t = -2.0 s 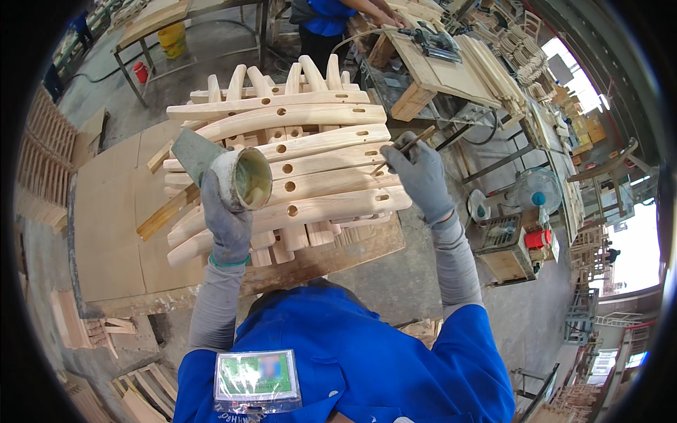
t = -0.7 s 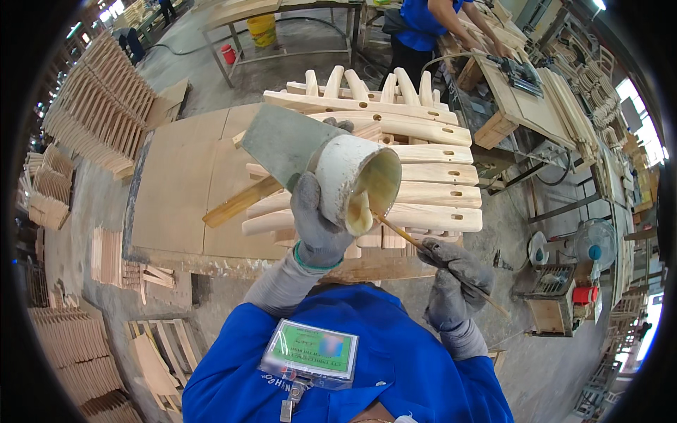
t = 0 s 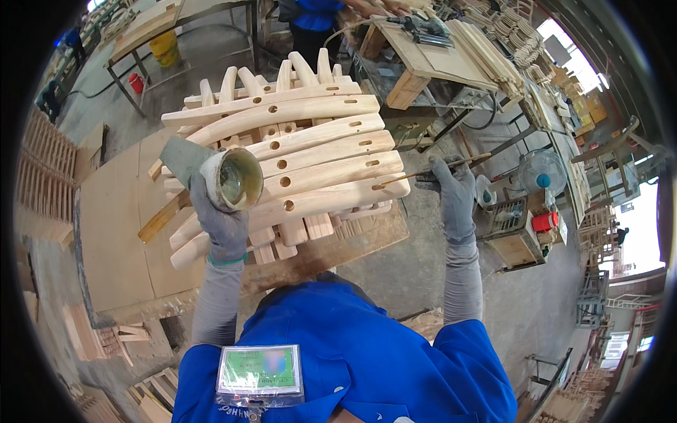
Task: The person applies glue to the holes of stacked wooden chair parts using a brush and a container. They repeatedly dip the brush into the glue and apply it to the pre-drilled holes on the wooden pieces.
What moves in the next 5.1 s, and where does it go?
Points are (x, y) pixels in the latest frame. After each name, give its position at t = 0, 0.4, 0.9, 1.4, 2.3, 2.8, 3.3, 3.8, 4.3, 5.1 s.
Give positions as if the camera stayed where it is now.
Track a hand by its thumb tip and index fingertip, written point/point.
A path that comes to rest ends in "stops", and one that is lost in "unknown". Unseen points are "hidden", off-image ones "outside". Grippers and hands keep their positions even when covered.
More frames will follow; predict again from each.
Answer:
white glue cup with metal scraper: (226, 178) (224, 179) (228, 179) (225, 180) (130, 258) (121, 239) (113, 255) (113, 258) (111, 246) (98, 272)
thin wooden glue brush: (432, 171) (423, 165) (417, 153) (443, 176) (352, 172) (289, 126) (288, 94) (277, 60) (287, 122) (329, 150)
curved wooden chair leg with holes: (277, 145) (277, 145) (277, 145) (277, 145) (277, 145) (271, 150) (264, 120) (255, 68) (257, 62) (257, 62)
left hand: (195, 183)/(208, 160) (199, 185)/(206, 164) (211, 185)/(207, 166) (192, 183)/(212, 158) (121, 259)/(114, 240) (136, 229)/(94, 234) (107, 259)/(95, 250) (92, 278)/(94, 249) (91, 266)/(93, 234) (112, 256)/(85, 260)
right hand: (438, 159)/(432, 161) (418, 158)/(417, 162) (389, 165)/(399, 168) (436, 177)/(436, 170) (342, 200)/(330, 180) (300, 147)/(281, 136) (300, 122)/(273, 100) (273, 70)/(265, 57) (273, 140)/(261, 102) (329, 201)/(310, 172)

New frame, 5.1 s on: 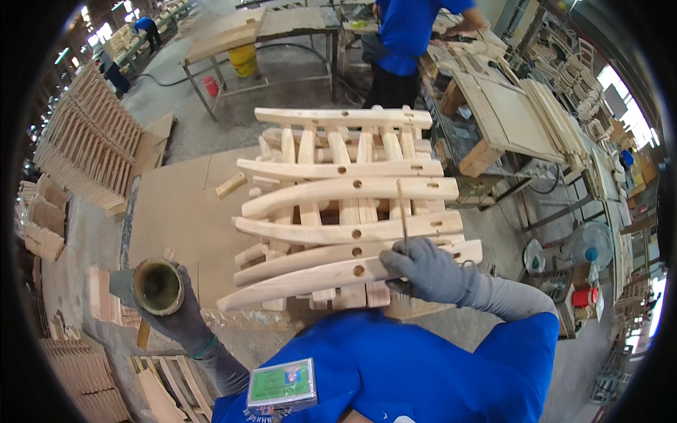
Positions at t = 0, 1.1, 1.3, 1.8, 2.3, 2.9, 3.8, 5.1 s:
white glue cup with metal scraper: (156, 287) (225, 247) (262, 223) (269, 215) (267, 213) (267, 214) (269, 214) (284, 205)
curved wooden chair leg with holes: (353, 272) (345, 130) stops
left hand: (173, 277)/(143, 272) (193, 246)/(208, 224) (231, 218)/(249, 201) (239, 211)/(255, 195) (235, 211)/(253, 193) (235, 211)/(251, 196) (239, 211)/(255, 194) (254, 196)/(278, 184)
right hand: (395, 279)/(385, 252) (381, 267)/(384, 238) (376, 257)/(385, 230) (373, 256)/(384, 231) (372, 256)/(382, 232) (373, 256)/(383, 235) (375, 256)/(382, 233) (378, 248)/(387, 228)

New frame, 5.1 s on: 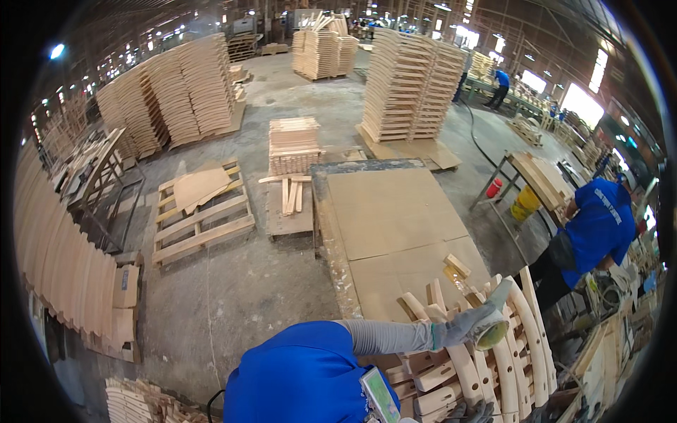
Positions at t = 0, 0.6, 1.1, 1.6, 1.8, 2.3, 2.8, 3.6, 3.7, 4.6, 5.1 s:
white glue cup with metal scraper: (490, 329) (496, 321) (498, 321) (448, 325) (428, 331) (427, 340) (427, 332) (417, 328) (412, 325) (495, 372) (483, 332)
left hand: (493, 306)/(502, 318) (497, 297)/(508, 311) (499, 296)/(508, 308) (437, 299)/(451, 307) (404, 304)/(425, 312) (406, 313)/(423, 323) (402, 305)/(422, 311) (388, 302)/(411, 308) (385, 299)/(406, 305) (492, 352)/(509, 358) (482, 306)/(496, 316)
right hand: (464, 405)/(479, 404) (467, 397)/(491, 398) (459, 366)/(485, 357) (436, 313)/(460, 295) (428, 303)/(452, 283) (425, 301)/(449, 280) (425, 300)/(450, 277) (418, 302)/(443, 275) (416, 307)/(442, 279) (449, 420)/(479, 411) (459, 417)/(477, 409)

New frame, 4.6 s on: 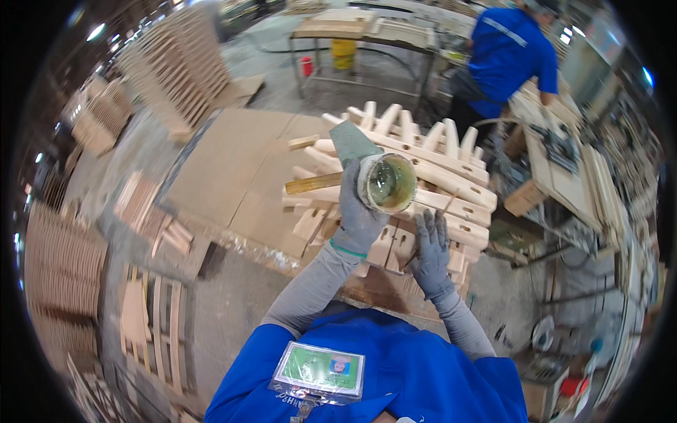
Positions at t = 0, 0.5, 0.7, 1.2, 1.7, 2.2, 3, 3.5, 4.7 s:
white glue cup with metal scraper: (383, 180) (343, 166) (343, 172) (341, 174) (340, 173) (342, 172) (331, 169) stops
left hand: (356, 171)/(380, 159) (317, 153)/(339, 146) (318, 157)/(339, 150) (319, 157)/(344, 151) (322, 160)/(342, 153) (319, 156)/(345, 151) (313, 152)/(338, 147) stops
right hand: (419, 248)/(429, 217) (421, 238)/(424, 217) (415, 235)/(423, 221) (420, 237)/(422, 226) (419, 238)/(420, 227) (423, 241)/(422, 226) (415, 239)/(417, 223) stops

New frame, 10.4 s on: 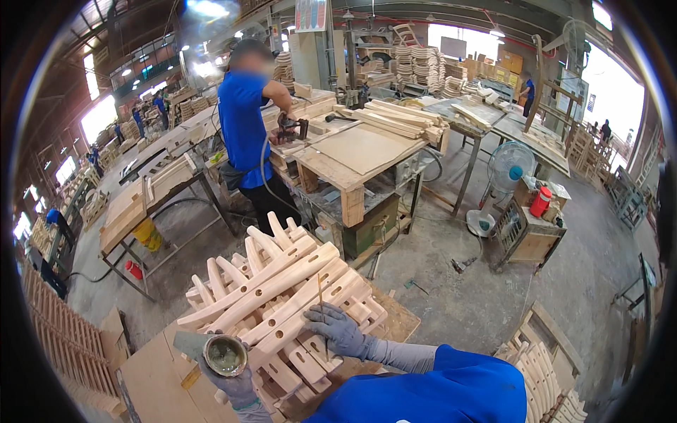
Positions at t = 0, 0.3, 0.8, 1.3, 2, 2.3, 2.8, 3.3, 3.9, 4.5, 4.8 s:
white glue cup with metal scraper: (221, 354) (222, 355) (225, 356) (217, 358) (208, 352) (205, 359) (208, 353) (206, 356) (213, 360) (220, 356) (225, 355)
thin wooden glue brush: (323, 314) (325, 313) (326, 317) (319, 316) (305, 320) (300, 321) (291, 323) (293, 322) (307, 322) (317, 320) (317, 319)
left hand: (204, 358)/(209, 336) (200, 357)/(210, 336) (205, 360)/(212, 338) (198, 361)/(204, 341) (202, 337)/(202, 319) (196, 350)/(194, 332) (194, 344)/(191, 325) (194, 352)/(191, 333) (198, 369)/(196, 347) (209, 366)/(204, 347) (202, 359)/(207, 339)
right hand: (321, 332)/(308, 325) (321, 333)/(309, 324) (323, 332)/(312, 324) (318, 334)/(307, 327) (306, 340)/(292, 330) (302, 343)/(289, 333) (301, 342)/(288, 333) (300, 343)/(289, 334) (314, 340)/(297, 328) (323, 335)/(301, 325) (325, 336)/(303, 325)

